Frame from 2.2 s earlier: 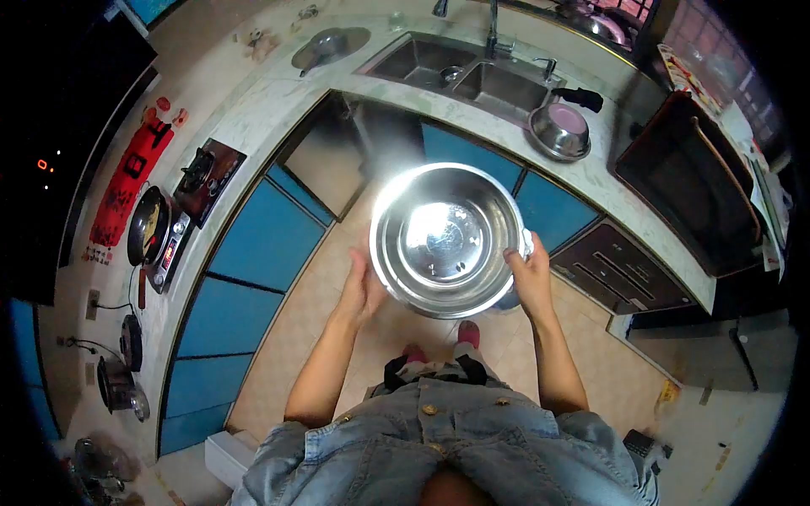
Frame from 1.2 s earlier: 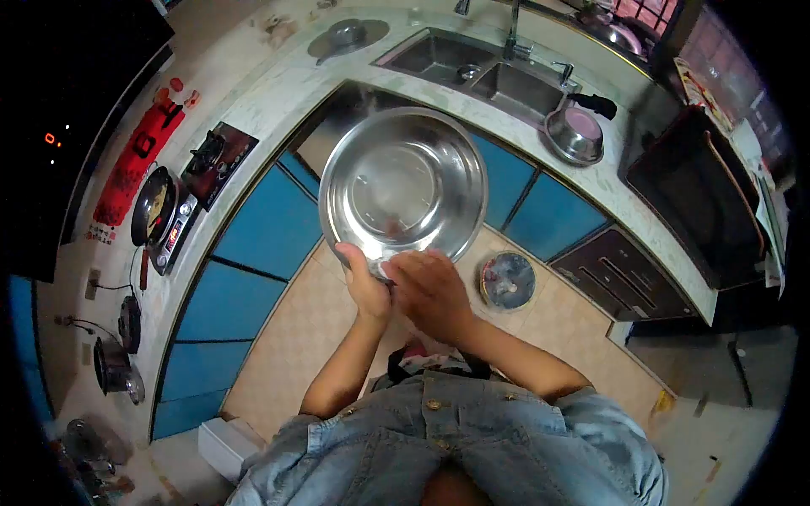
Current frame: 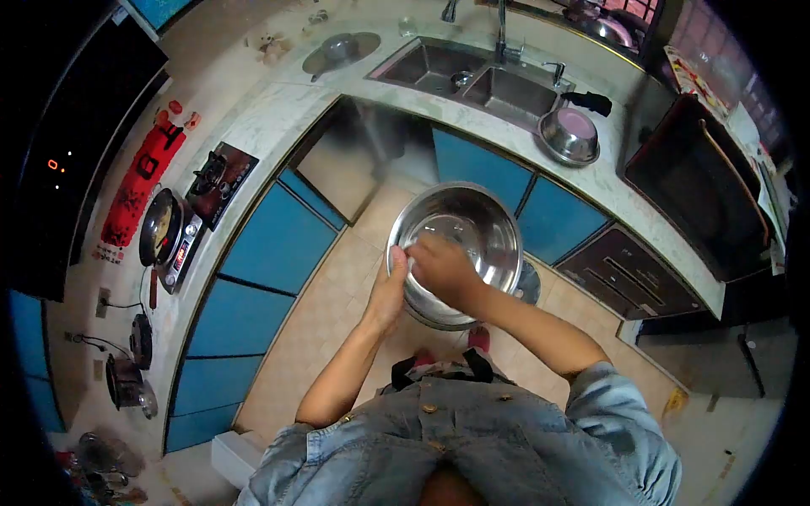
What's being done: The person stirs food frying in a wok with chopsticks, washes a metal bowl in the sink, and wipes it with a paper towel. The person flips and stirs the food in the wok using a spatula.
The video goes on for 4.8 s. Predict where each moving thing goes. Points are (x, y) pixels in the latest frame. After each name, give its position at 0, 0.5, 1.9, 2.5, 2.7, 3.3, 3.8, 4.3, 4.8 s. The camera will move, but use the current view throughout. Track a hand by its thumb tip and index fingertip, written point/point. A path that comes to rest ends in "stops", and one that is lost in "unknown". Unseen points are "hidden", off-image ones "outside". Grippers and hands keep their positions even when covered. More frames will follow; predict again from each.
shiny steel bowl: (456, 253) (422, 234) (222, 344) (205, 364) (195, 373) (162, 338) stops
white paper towel: (410, 262) (538, 205) hidden hidden hidden hidden hidden hidden hidden
pair of dark chopsticks: hidden hidden hidden hidden hidden (151, 244) (158, 229) (159, 226) (153, 229)
left hand: (391, 248)/(405, 240) (362, 235)/(384, 236) (214, 385)/(227, 368) (209, 384)/(220, 377) (206, 387)/(212, 378) (165, 350)/(171, 351) (167, 344)/(170, 346) (169, 343)/(172, 344) (216, 389)/(228, 386)
right hand: (420, 265)/(414, 253) (538, 220)/(540, 206) (285, 284)/(290, 287) (215, 270)/(213, 260) (193, 254)/(186, 242) (159, 248)/(154, 248) (161, 209)/(163, 210) (166, 210)/(167, 211) (170, 215)/(170, 216)

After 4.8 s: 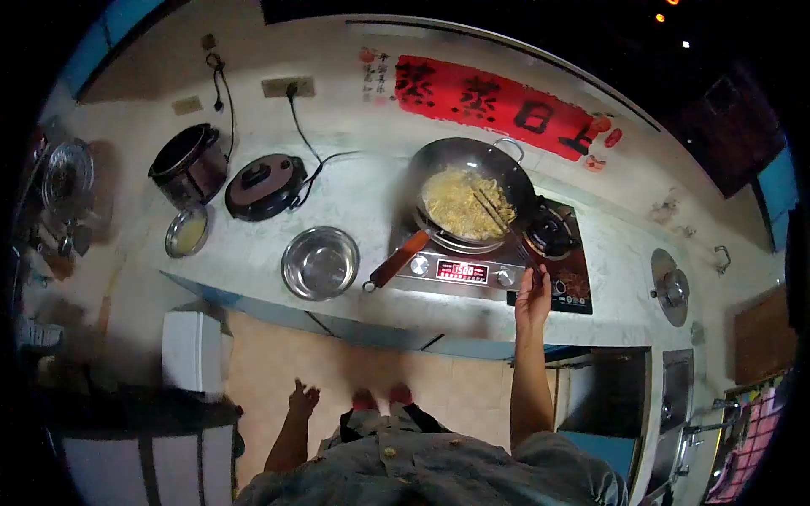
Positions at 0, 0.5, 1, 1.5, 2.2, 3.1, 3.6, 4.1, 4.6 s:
pair of dark chopsticks: (502, 223) (374, 259) (313, 285) (312, 271) hidden hidden hidden (315, 271) (315, 271)
long metal spatula: hidden hidden hidden hidden hidden hidden (63, 255) (328, 343) (548, 306)
left hand: (295, 379)/(306, 384) (268, 436)/(279, 445) (224, 438)/(231, 444) (89, 319)/(91, 325) (101, 348)/(109, 348) (94, 374)/(101, 374) (111, 323)/(118, 314) (318, 402)/(331, 407) (362, 312)/(356, 294)
right hand: (549, 275)/(541, 266) (394, 283)/(391, 282) (307, 305)/(303, 295) (290, 300)/(288, 275) unknown

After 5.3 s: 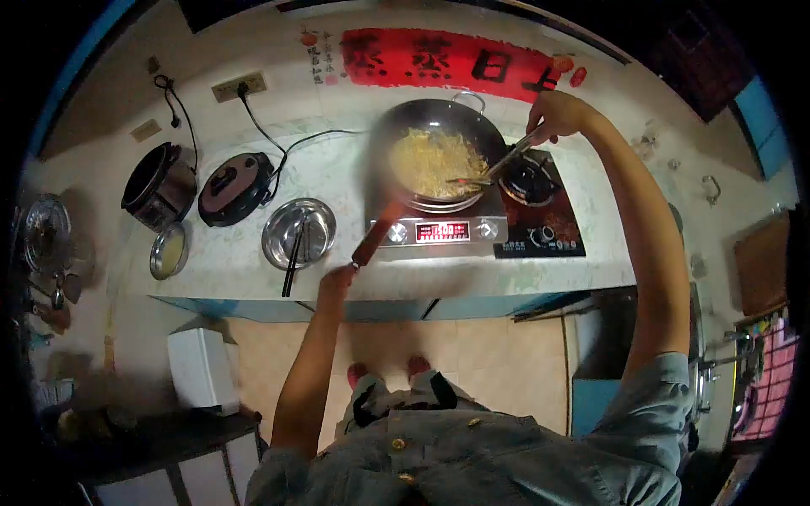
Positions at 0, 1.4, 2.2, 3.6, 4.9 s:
long metal spatula: (502, 162) (460, 169) (458, 183) (464, 195) (467, 181)
left hand: (352, 270)/(353, 279) (406, 286)/(407, 288) (406, 288)/(407, 289) (392, 284)/(395, 287) (390, 285)/(389, 289)
right hand: (537, 144)/(533, 134) (492, 171)/(492, 163) (485, 192)/(491, 188) (476, 203)/(476, 214) (508, 205)/(511, 192)

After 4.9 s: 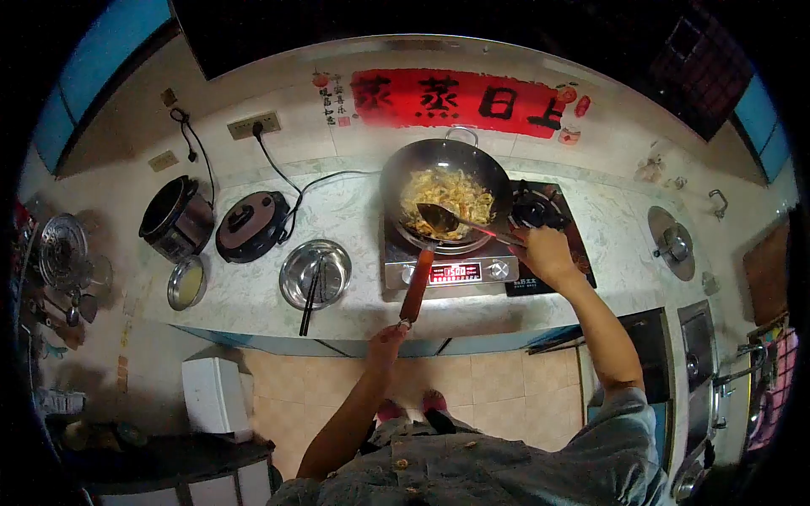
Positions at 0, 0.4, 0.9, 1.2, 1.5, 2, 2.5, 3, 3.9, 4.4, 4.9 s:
long metal spatula: (476, 228) (472, 227) (499, 199) (478, 216) (472, 220) (472, 227) (466, 221) (479, 227) (506, 238) (511, 238) (499, 232)
black wok with wooden handle: (445, 191) (444, 191) (437, 193) (428, 194) (418, 194) (416, 191) (428, 188) (437, 191) stops
right hand: (516, 248)/(518, 236) (507, 242)/(516, 239) (520, 198)/(533, 190) (498, 193)/(501, 189) (480, 209)/(483, 202) (491, 227)/(496, 225) (485, 232)/(491, 235) (487, 241)/(500, 252) (516, 254)/(508, 260) (534, 261)/(524, 268) (521, 249)/(511, 259)

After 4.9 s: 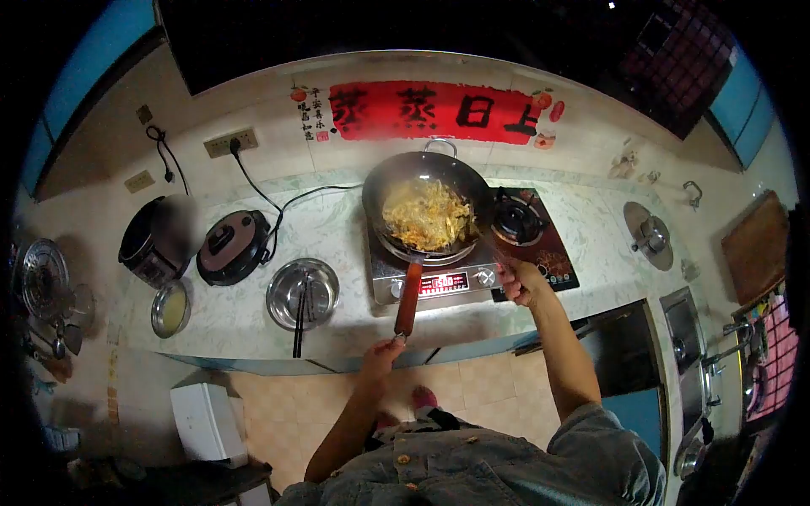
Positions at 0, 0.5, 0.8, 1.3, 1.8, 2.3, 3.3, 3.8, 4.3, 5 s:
long metal spatula: (487, 242) (483, 240) (446, 229) (492, 243) (462, 233) (497, 215) (476, 209) (468, 212) (475, 213) (495, 201)
left hand: (401, 338)/(401, 348) (402, 343)/(403, 345) (400, 340)/(400, 349) (402, 342)/(402, 345) (401, 342)/(402, 345) (383, 337)/(383, 343) (329, 315)/(331, 314) (329, 318)/(332, 318) (335, 327)/(336, 323) (337, 335)/(340, 333)
right hand: (509, 256)/(501, 267) (498, 248)/(490, 259) (468, 243)/(463, 251) (509, 252)/(505, 262) (487, 248)/(482, 259) (521, 225)/(523, 229) (514, 208)/(503, 199) (493, 220)/(501, 218) (503, 221)/(506, 234) (520, 209)/(519, 224)

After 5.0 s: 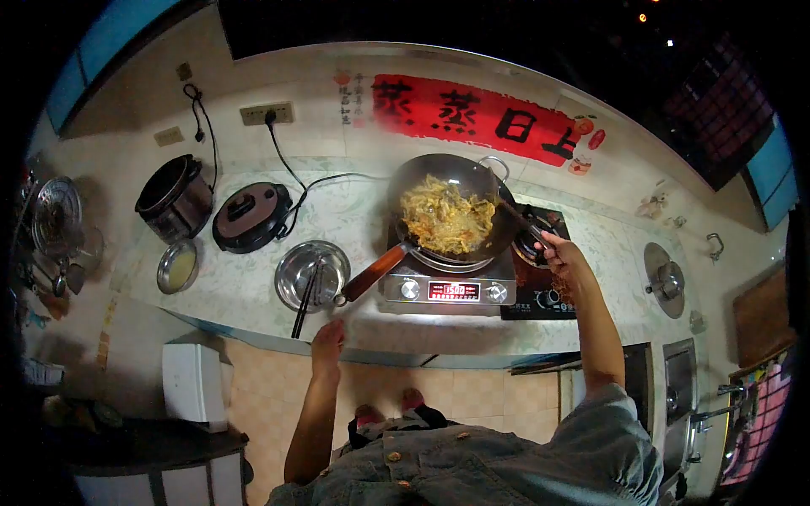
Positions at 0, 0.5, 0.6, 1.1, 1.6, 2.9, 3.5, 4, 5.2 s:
pair of dark chopsticks: (305, 300) (305, 300) (305, 300) (305, 300) (305, 300) (315, 273) (308, 294) (302, 304) (302, 304)
long metal spatula: (521, 219) (516, 236) (515, 221) (496, 211) (513, 183) (494, 222) (519, 219) (490, 203) (432, 197)
left hand: (339, 324)/(342, 322) (335, 328)/(338, 326) (336, 328)/(340, 328) (345, 314)/(350, 321) (326, 284)/(338, 297) (313, 282)/(319, 292) (308, 312)/(314, 322) (318, 330)/(322, 338) (334, 246)/(325, 237)
right hand: (545, 232)/(541, 246) (537, 238)/(534, 252) (542, 235)/(538, 250) (528, 225)/(532, 238) (541, 188)/(545, 186) (527, 226)/(531, 236) (552, 225)/(547, 239) (518, 210)/(512, 223) (454, 201)/(447, 215)

